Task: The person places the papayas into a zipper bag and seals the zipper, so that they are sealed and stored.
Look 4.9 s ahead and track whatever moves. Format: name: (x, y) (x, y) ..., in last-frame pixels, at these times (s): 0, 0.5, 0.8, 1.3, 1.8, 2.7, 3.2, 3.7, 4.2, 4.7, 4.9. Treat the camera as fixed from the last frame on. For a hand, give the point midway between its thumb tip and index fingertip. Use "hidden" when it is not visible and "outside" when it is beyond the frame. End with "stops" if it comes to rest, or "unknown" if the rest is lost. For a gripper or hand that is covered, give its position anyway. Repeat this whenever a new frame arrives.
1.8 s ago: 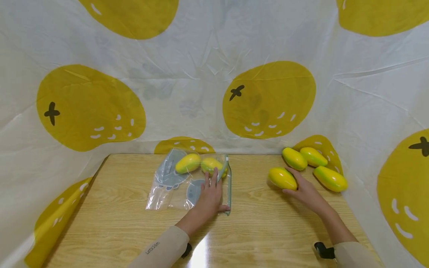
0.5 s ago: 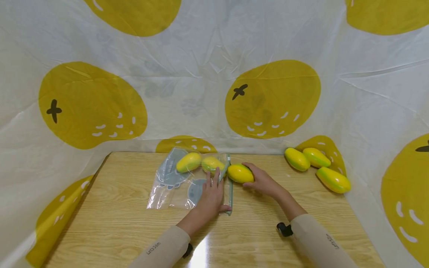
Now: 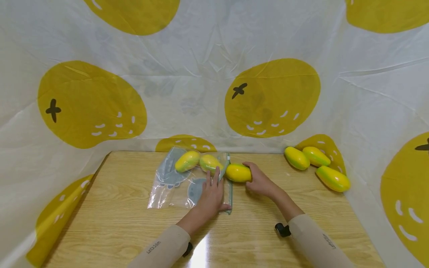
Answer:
yellow-green papaya: (239, 173) (238, 173) (235, 173) (231, 173) (226, 172) (222, 170) (221, 168) (216, 165) (214, 163) stops
right hand: (250, 173) (249, 174) (244, 174) (244, 174) (240, 176) (237, 174) (236, 173) (232, 170) (231, 169) (232, 169) (239, 169)

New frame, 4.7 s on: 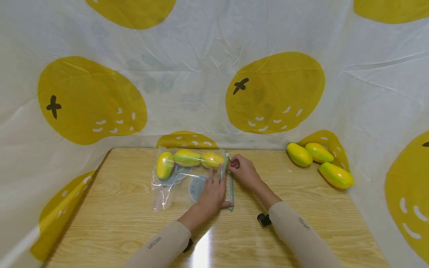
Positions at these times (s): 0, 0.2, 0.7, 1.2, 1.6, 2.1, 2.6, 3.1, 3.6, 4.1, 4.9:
yellow-green papaya: (337, 176) (337, 176) (337, 176) (337, 176) (337, 176) (333, 173) (329, 178) (329, 179) (330, 177) (310, 171) (267, 171)
right hand: (233, 166) (240, 166) (269, 165) (302, 162) (324, 162) (333, 166) (330, 173) (335, 175) (338, 174) (317, 168) (274, 170)

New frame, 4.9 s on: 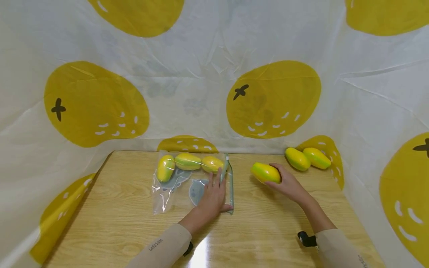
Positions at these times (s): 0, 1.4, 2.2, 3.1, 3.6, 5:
yellow-green papaya: (266, 173) (234, 182) (227, 182) (220, 181) (216, 180) (211, 180)
right hand: (273, 173) (244, 180) (240, 182) (234, 180) (233, 180) (229, 180)

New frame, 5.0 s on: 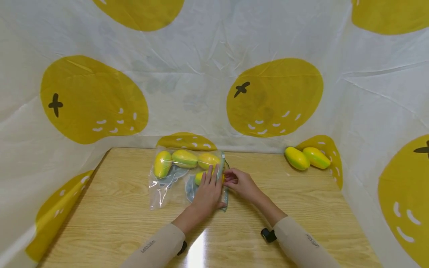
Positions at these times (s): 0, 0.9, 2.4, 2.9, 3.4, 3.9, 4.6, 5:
yellow-green papaya: (297, 159) (298, 159) (292, 161) (287, 165) (279, 165) (261, 170) (240, 178) (237, 181)
right hand: (228, 179) (288, 163) (300, 162) (294, 165) (287, 166) (269, 171) (248, 179) (244, 181)

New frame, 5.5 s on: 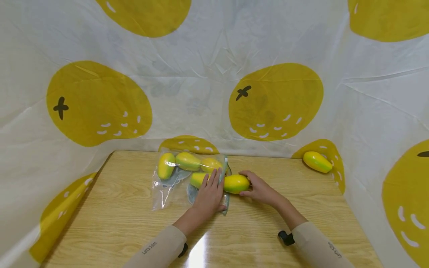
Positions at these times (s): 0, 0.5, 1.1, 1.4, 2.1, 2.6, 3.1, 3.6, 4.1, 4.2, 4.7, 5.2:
yellow-green papaya: (235, 184) (234, 185) (226, 186) (223, 186) (218, 185) (213, 184) (210, 183) stops
right hand: (244, 184) (244, 185) (240, 186) (237, 186) (234, 186) (231, 186) (229, 185) (249, 182) (280, 173) (285, 170) (309, 158) (319, 154)

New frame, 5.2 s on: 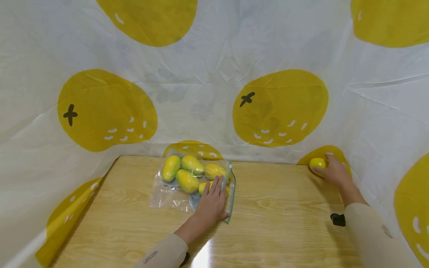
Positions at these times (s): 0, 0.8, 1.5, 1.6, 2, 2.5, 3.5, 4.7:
yellow-green papaya: (322, 165) (318, 171) (319, 174) (318, 174) (308, 176) (287, 181) (250, 190) (237, 190)
right hand: (325, 160) (324, 172) (324, 173) (323, 173) (313, 175) (293, 180) (257, 190) (245, 191)

